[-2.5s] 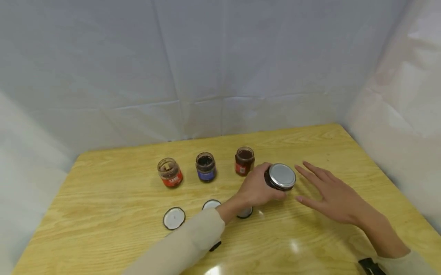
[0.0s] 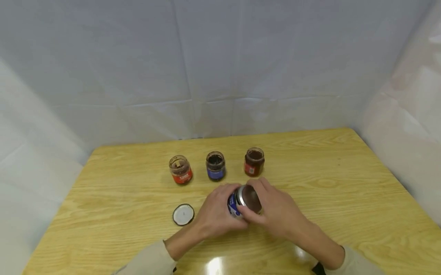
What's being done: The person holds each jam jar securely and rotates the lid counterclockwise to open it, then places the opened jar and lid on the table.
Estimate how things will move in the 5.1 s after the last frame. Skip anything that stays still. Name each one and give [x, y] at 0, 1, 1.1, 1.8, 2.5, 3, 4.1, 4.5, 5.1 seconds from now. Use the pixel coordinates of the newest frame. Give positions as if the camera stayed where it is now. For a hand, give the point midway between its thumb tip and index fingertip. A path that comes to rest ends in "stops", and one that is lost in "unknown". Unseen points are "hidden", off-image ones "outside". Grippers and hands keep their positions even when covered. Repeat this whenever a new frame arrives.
wide jam jar with blue and white label: [239, 203] [241, 211] [241, 211] [240, 215] [241, 217] [242, 219] [240, 224] stops
large silver lid with jam-stained underside: [249, 199] [252, 206] [251, 205] [251, 209] [253, 211] [254, 213] [251, 219] [251, 216] [251, 215]
left hand: [240, 201] [244, 210] [244, 209] [246, 214] [246, 214] [244, 216] [243, 221] stops
right hand: [236, 194] [239, 201] [238, 200] [235, 205] [237, 204] [240, 212] stops

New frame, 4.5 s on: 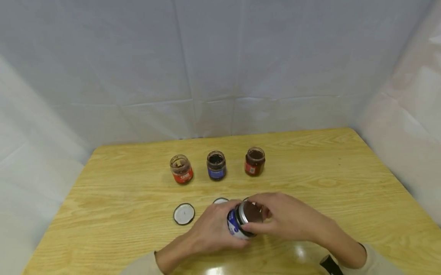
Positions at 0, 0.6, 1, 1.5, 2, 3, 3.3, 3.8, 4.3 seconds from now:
wide jam jar with blue and white label: [240, 222] [239, 222] [240, 224] [242, 216] [251, 206] [278, 187] [282, 187] [284, 182] [289, 178]
large silver lid with jam-stained underside: [252, 215] [251, 214] [252, 216] [264, 207] [288, 199] [306, 204] [306, 205] [304, 210] [301, 213]
left hand: [244, 222] [243, 222] [243, 224] [244, 215] [249, 204] [273, 186] [276, 186] [277, 183] [280, 181]
right hand: [237, 214] [238, 211] [237, 215] [256, 204] [278, 196] [294, 200] [295, 202] [292, 207] [289, 210]

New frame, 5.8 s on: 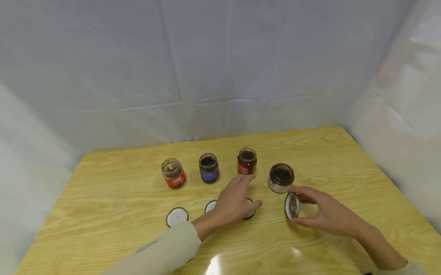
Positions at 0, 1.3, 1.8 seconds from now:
large silver lid with jam-stained underside: [292, 206] [281, 212] [280, 212]
left hand: [252, 186] [220, 205] [215, 207]
right hand: [281, 201] [274, 210] [273, 211]

